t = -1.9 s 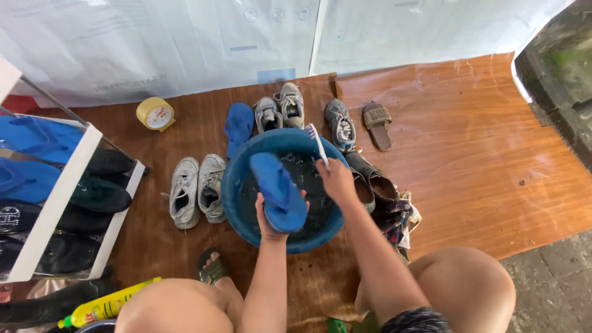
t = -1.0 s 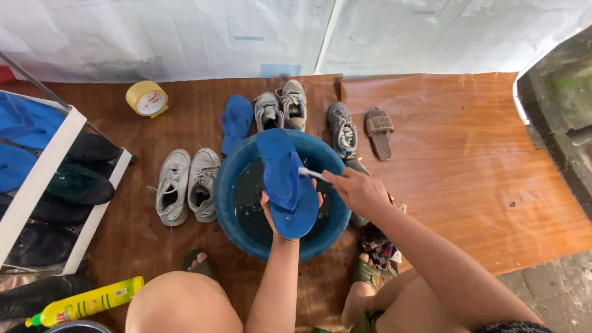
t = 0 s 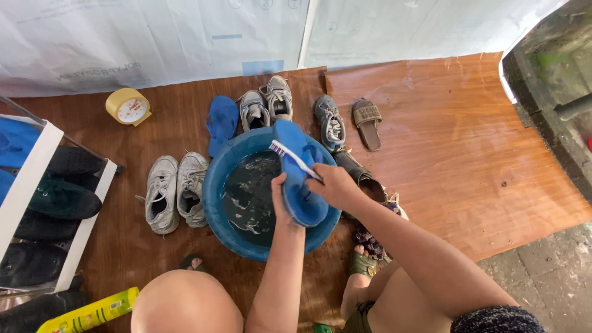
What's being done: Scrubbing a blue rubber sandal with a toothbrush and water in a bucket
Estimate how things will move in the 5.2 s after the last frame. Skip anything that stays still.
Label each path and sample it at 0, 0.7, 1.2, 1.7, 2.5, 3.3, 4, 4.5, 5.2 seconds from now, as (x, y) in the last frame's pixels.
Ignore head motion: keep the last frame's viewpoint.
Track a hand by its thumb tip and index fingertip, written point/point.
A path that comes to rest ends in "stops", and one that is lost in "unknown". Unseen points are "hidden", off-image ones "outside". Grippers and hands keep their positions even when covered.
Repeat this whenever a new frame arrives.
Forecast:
blue rubber flip-flop: (300, 173) (275, 177) (273, 177) (288, 177) (277, 178) (261, 179) (274, 180) (257, 182) (257, 178)
white and purple toothbrush: (297, 160) (316, 187) (322, 188) (326, 177) (315, 196) (307, 206) (312, 193) (297, 215) (296, 210)
left hand: (279, 173)/(297, 167) (248, 177)/(270, 164) (248, 179)/(269, 163) (264, 184)/(284, 171) (253, 182)/(272, 166) (241, 184)/(260, 165) (250, 184)/(270, 165) (245, 188)/(257, 175) (246, 186)/(254, 173)
right hand: (307, 179)/(307, 167) (331, 192)/(320, 183) (338, 194)/(325, 187) (338, 184)/(327, 175) (332, 200)/(321, 192) (325, 209)/(316, 202) (327, 197)/(319, 191) (314, 222)/(306, 213) (312, 216)/(305, 206)

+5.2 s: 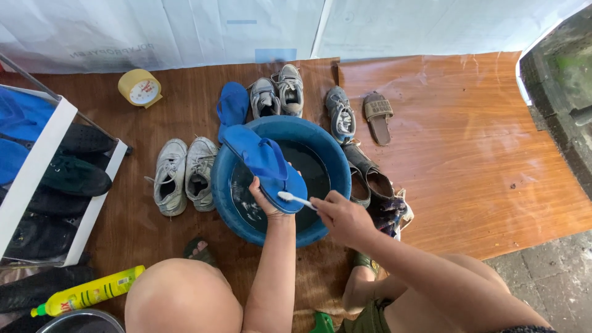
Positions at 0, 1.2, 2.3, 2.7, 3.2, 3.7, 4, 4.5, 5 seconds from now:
blue rubber flip-flop: (265, 167) (289, 165) (268, 170) (302, 172) (300, 175) (273, 171) (288, 173) (278, 172) (285, 172)
white and purple toothbrush: (304, 203) (325, 172) (301, 203) (317, 185) (304, 189) (302, 205) (303, 185) (295, 205) (290, 186)
left hand: (254, 175)/(262, 162) (263, 172)/(279, 157) (254, 177)/(267, 166) (286, 177)/(304, 170) (280, 179)/(299, 171) (256, 178)/(274, 165) (271, 179)/(289, 167) (260, 179)/(279, 166) (269, 181)/(285, 168)
right hand: (320, 209)/(314, 199) (337, 180)/(332, 171) (321, 216)/(304, 203) (330, 201)/(316, 187) (321, 204)/(306, 193) (322, 217)/(303, 204) (320, 200)/(302, 184) (315, 217)/(298, 204) (308, 198)/(291, 187)

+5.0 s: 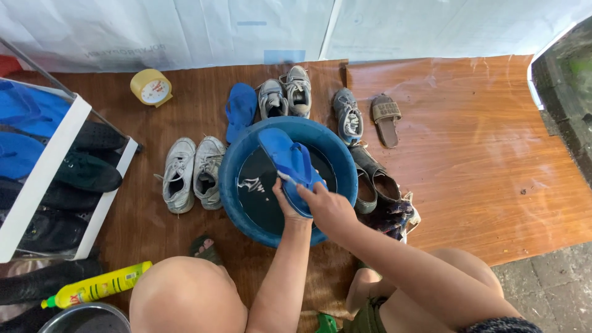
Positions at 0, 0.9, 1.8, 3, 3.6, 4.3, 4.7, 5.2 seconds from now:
blue rubber flip-flop: (292, 170) (283, 171) (274, 180) (294, 167) (278, 164) (289, 153) (302, 159) (303, 162)
white and purple toothbrush: (297, 184) (308, 185) (322, 177) (318, 178) (302, 190) (326, 173) (335, 182) (337, 172)
left hand: (276, 179)/(292, 166) (269, 180)/(285, 167) (259, 191)/(267, 185) (288, 186)/(271, 185) (271, 190)/(263, 185) (292, 186)/(281, 179) (298, 183)/(290, 179) (305, 192)/(288, 175)
right hand: (315, 197)/(298, 186) (322, 202)/(310, 187) (316, 186)/(325, 180) (311, 184)/(312, 182) (300, 193)/(299, 189) (336, 187)/(337, 181) (360, 197)/(344, 177) (352, 178)/(342, 167)

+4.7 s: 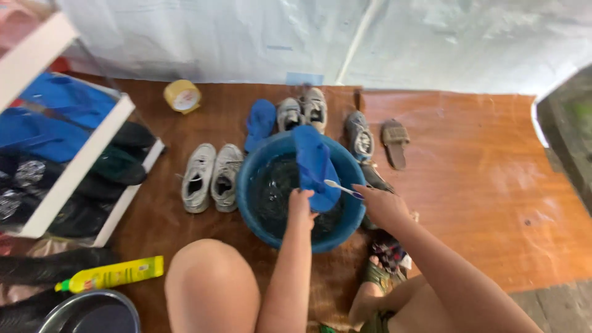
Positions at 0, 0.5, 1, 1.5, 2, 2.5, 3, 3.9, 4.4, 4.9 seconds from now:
blue rubber flip-flop: (316, 168) (318, 170) (315, 161) (312, 159) (333, 166) (342, 170) (347, 173) (317, 165) (340, 175) (327, 169)
white and purple toothbrush: (346, 190) (348, 181) (346, 187) (346, 189) (358, 182) (354, 167) (359, 166) (344, 191) (356, 156) (339, 167)
left hand: (312, 189)/(304, 187) (319, 197)/(302, 183) (320, 188)/(305, 176) (318, 188)/(303, 174) (331, 195)/(321, 177) (335, 197)/(326, 179) (341, 200)/(335, 180) (319, 195)/(312, 180) (321, 201)/(321, 183) (315, 175)/(311, 180)
right hand: (369, 204)/(355, 185) (362, 187)/(353, 177) (361, 190)/(357, 187) (363, 192)/(359, 189) (359, 184)/(356, 181) (362, 179)/(362, 173) (367, 176)/(367, 171) (354, 189)/(351, 189) (367, 170)/(359, 151) (348, 181)/(342, 162)

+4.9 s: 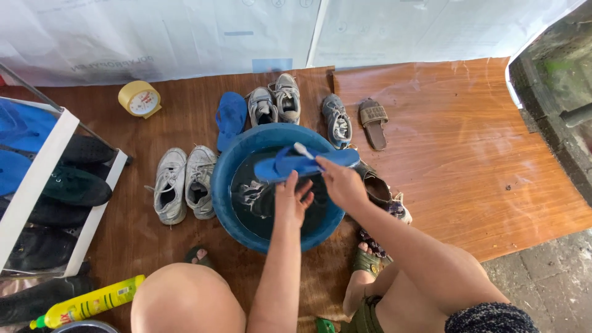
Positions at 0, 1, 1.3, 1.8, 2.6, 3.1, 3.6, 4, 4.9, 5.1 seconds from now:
blue rubber flip-flop: (303, 164) (275, 168) (269, 165) (267, 159) (278, 155) (271, 163) (272, 166) (268, 164) (274, 164) (262, 144)
white and purple toothbrush: (314, 161) (320, 164) (321, 164) (320, 167) (309, 175) (310, 194) (311, 211) (314, 202) (309, 186) (294, 209)
left hand: (291, 172)/(288, 176) (269, 182)/(258, 177) (266, 179)/(253, 176) (268, 175)/(249, 167) (266, 172)/(255, 158) (257, 170)/(244, 165) (256, 171)/(245, 167) (252, 170)/(241, 167) (258, 167)/(247, 163) (249, 146)/(237, 140)
right hand: (326, 175)/(318, 156) (334, 173)/(323, 161) (337, 173)/(326, 161) (337, 178)/(324, 166) (326, 175)/(324, 171) (322, 188)/(323, 187) (326, 204)/(322, 202) (330, 199)/(327, 196) (322, 193)/(318, 188) (304, 218)/(301, 212)

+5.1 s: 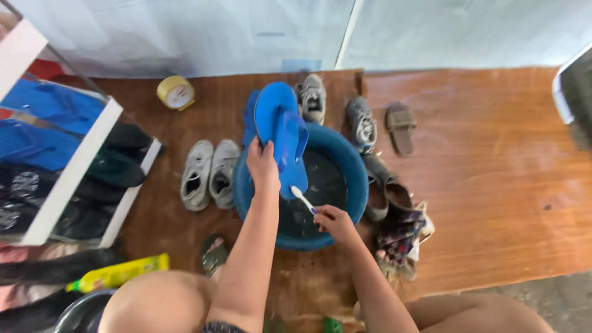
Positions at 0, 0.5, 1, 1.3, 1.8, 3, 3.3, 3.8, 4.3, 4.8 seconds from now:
blue rubber flip-flop: (281, 139) (318, 149) (314, 132) (357, 129) (332, 154) (371, 160) (366, 151) (337, 147) (325, 147) (323, 149)
white and purple toothbrush: (308, 204) (310, 173) (293, 126) (337, 125) (270, 187) (298, 192) (273, 168) (279, 189) (272, 174) (278, 173)
left hand: (269, 139)/(259, 134) (305, 160)/(300, 154) (301, 135)/(290, 118) (338, 132)/(341, 106) (271, 169)/(276, 175) (295, 197)/(295, 193) (274, 170)/(277, 170) (272, 193)/(275, 188) (265, 181)/(266, 179) (275, 181)/(275, 181)
right hand: (317, 214)/(315, 208) (313, 192)/(325, 173) (326, 173)/(349, 158) (332, 159)/(338, 156) (331, 171)/(334, 169) (350, 177)/(356, 169) (346, 171)/(351, 167) (326, 164)/(329, 167) (315, 165)/(319, 169) (307, 167)/(311, 171)

